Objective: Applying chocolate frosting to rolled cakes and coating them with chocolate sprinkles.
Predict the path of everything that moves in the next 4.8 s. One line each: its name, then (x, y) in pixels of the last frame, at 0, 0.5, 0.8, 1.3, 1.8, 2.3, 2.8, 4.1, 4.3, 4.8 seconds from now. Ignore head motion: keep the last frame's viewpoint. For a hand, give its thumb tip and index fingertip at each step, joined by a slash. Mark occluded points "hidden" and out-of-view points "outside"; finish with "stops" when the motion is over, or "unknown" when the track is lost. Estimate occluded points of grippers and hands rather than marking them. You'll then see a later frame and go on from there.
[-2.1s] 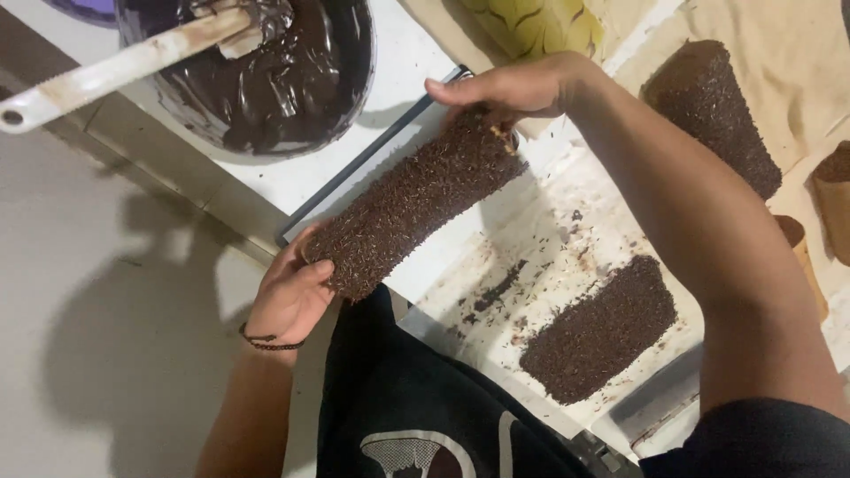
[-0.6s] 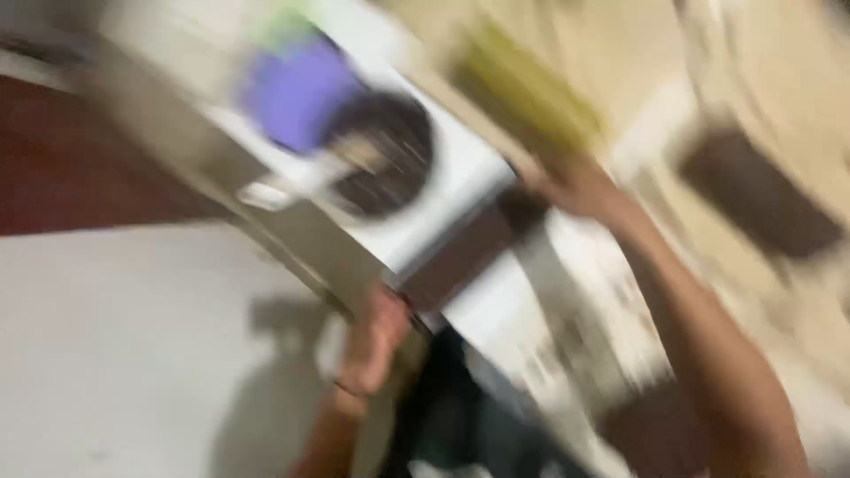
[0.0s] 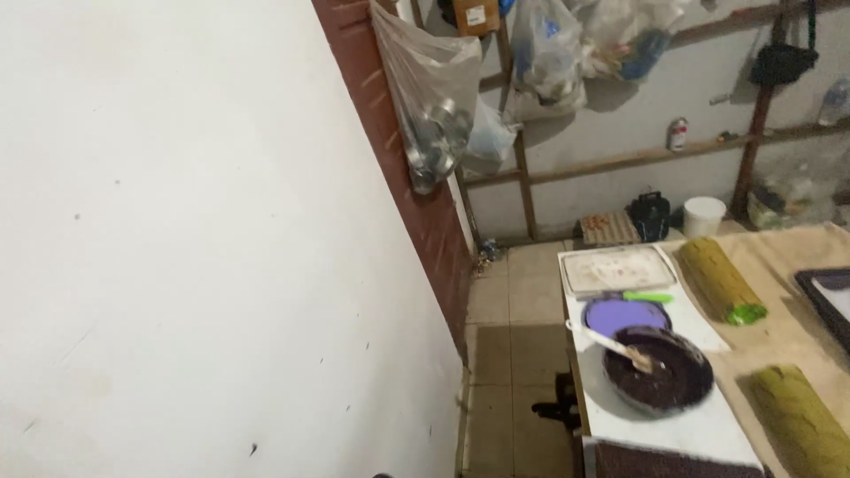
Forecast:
chocolate sprinkle roll cake: (671, 467) (671, 467) (671, 467) (671, 467) (580, 329) (568, 331) (552, 348) (826, 327) outside outside
black tray with paper liner: (671, 465) (671, 465) (671, 465) (671, 465) (576, 334) (563, 337) (550, 352) (804, 330) outside outside

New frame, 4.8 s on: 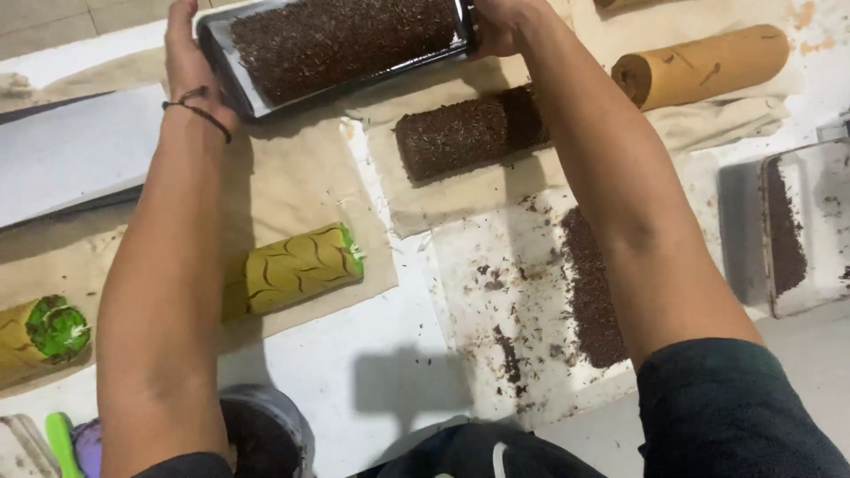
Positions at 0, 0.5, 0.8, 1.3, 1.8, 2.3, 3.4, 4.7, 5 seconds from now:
chocolate sprinkle roll cake: (345, 37) (364, 60) stops
black tray with paper liner: (339, 53) (429, 86) stops
chocolate sprinkle roll cake: (475, 133) (475, 133) (475, 133) (475, 133) (475, 133) (475, 133) (475, 133) (475, 133) (499, 118)
black tray with paper liner: (73, 159) (73, 159) (44, 155) (31, 157) outside (357, 249) (378, 401) (408, 365) (408, 365)
left hand: (196, 1)/(233, 35) (180, 45)/(170, 57) (113, 197)/(101, 168) (89, 188)/(84, 192) (43, 201)/(46, 205) (222, 448)/(138, 311) (380, 460)/(353, 463) (436, 333)/(428, 314) (453, 112)/(414, 76)
right hand: outside/(451, 15) outside/(487, 7) (350, 108)/(358, 89) (163, 167)/(178, 174) (89, 167)/(107, 166) (579, 220)/(592, 226) (420, 321)/(402, 324) (565, 111)/(564, 82) (584, 139)/(550, 50)

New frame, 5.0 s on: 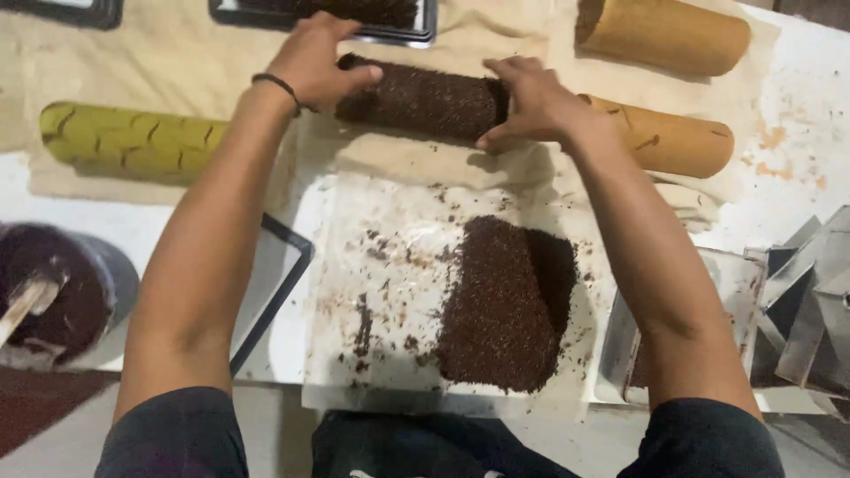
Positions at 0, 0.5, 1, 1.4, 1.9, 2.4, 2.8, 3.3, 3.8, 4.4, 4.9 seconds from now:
chocolate sprinkle roll cake: (422, 102) (418, 109) (418, 127) (420, 138) (421, 101) (366, 107) (200, 276) (220, 316) stops
black tray with paper liner: (270, 281) (270, 281) (270, 281) (270, 281) (270, 281) (270, 281) (270, 281) (270, 281) (270, 281) (216, 306) (223, 304)
left hand: (378, 76)/(359, 30) (384, 76)/(363, 74) (378, 149)/(356, 56) (368, 161)/(381, 93) (370, 63)/(374, 70) (234, 82)/(260, 90) (69, 335)/(106, 316) (150, 360)/(178, 334) (150, 352)/(172, 335) (140, 383)/(152, 368) (117, 413)/(109, 404)
right hand: (481, 150)/(486, 58) (461, 157)/(479, 83) (474, 176)/(483, 106) (481, 183)/(479, 123) (480, 88)/(465, 83) (410, 45)/(399, 77) (190, 187)/(220, 216) (145, 282)/(199, 282) (138, 266)/(215, 255) (202, 254)/(243, 236) (219, 237)/(259, 229)

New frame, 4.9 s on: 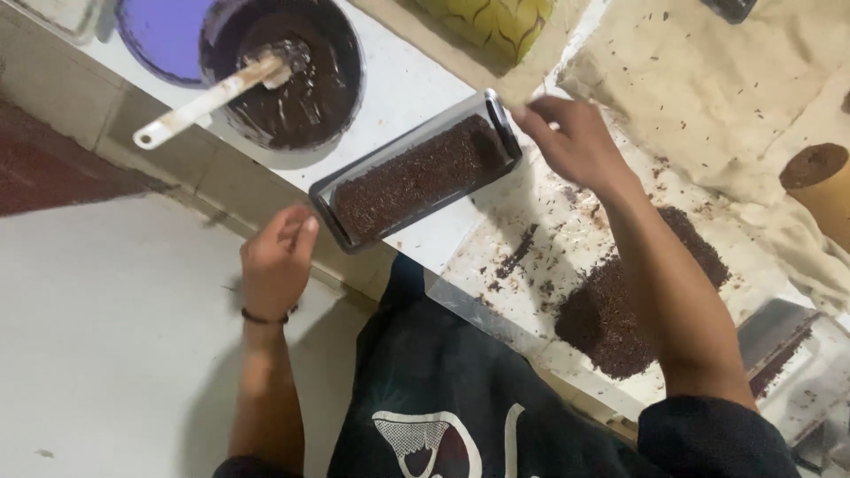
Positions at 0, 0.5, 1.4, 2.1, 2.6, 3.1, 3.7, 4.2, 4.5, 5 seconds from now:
left hand: (313, 223)/(303, 211) (510, 306)/(520, 268) (521, 371)/(530, 351) outside outside/(703, 436) (478, 318)/(492, 299) (158, 90)/(132, 99) (381, 271)/(414, 237) (565, 340)/(630, 312) (828, 193)/(847, 129)
right hand: (512, 110)/(519, 121) (551, 214)/(560, 230) (587, 368)/(615, 352) (626, 421)/(651, 390) (671, 406)/(713, 457) outside (477, 363)/(505, 323) (561, 406)/(603, 374) (843, 416)/outside outside

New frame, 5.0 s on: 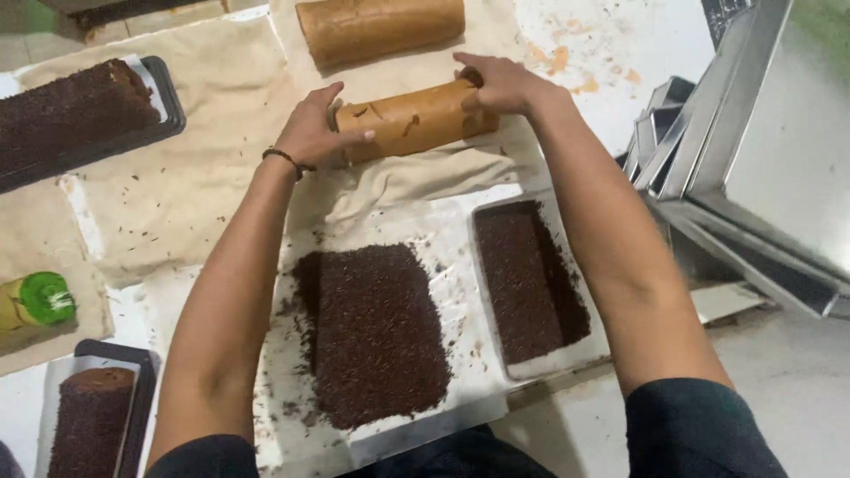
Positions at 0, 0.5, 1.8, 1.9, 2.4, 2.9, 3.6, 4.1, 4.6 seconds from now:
plain golden roll cake: (414, 119) (424, 147) (314, 206) (272, 280) (271, 351) (291, 345) (296, 344) (287, 359) (286, 349)
left hand: (372, 135)/(341, 84) (397, 186)/(367, 129) (218, 286)/(241, 255) (192, 365)/(212, 324) (250, 434)/(256, 403) (282, 417)/(278, 396) (299, 407)/(250, 392) (298, 408)/(257, 392) outside
right hand: (472, 109)/(456, 54) (479, 172)/(461, 106) (376, 174)/(335, 160) (306, 234)/(282, 225) (236, 330)/(242, 329) (260, 318)/(267, 316) (239, 331)/(244, 276) (256, 355)/(255, 327) unknown

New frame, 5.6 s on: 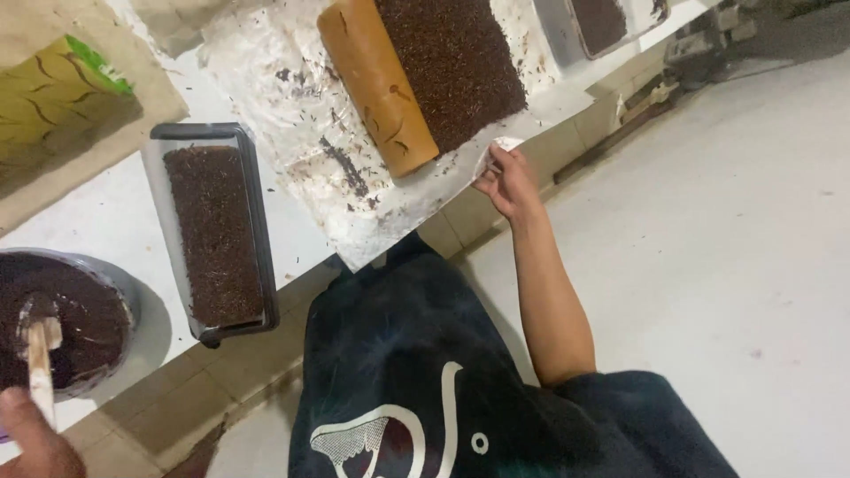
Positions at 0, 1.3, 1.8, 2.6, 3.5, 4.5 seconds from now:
plastic sheet with sprinkles: (392, 100) (419, 101) (420, 94) (412, 78) stops
white spatula: (41, 372) (50, 403) (50, 403) (50, 403) (10, 398) (45, 407)
tub of chocolate frosting: (60, 325) (60, 325) (60, 325) (60, 325) (47, 306) outside
left hand: (20, 391)/(24, 406) outside outside outside (0, 428)/(22, 431) (42, 430)/(65, 435)
right hand: (491, 142)/(495, 150) outside outside unknown

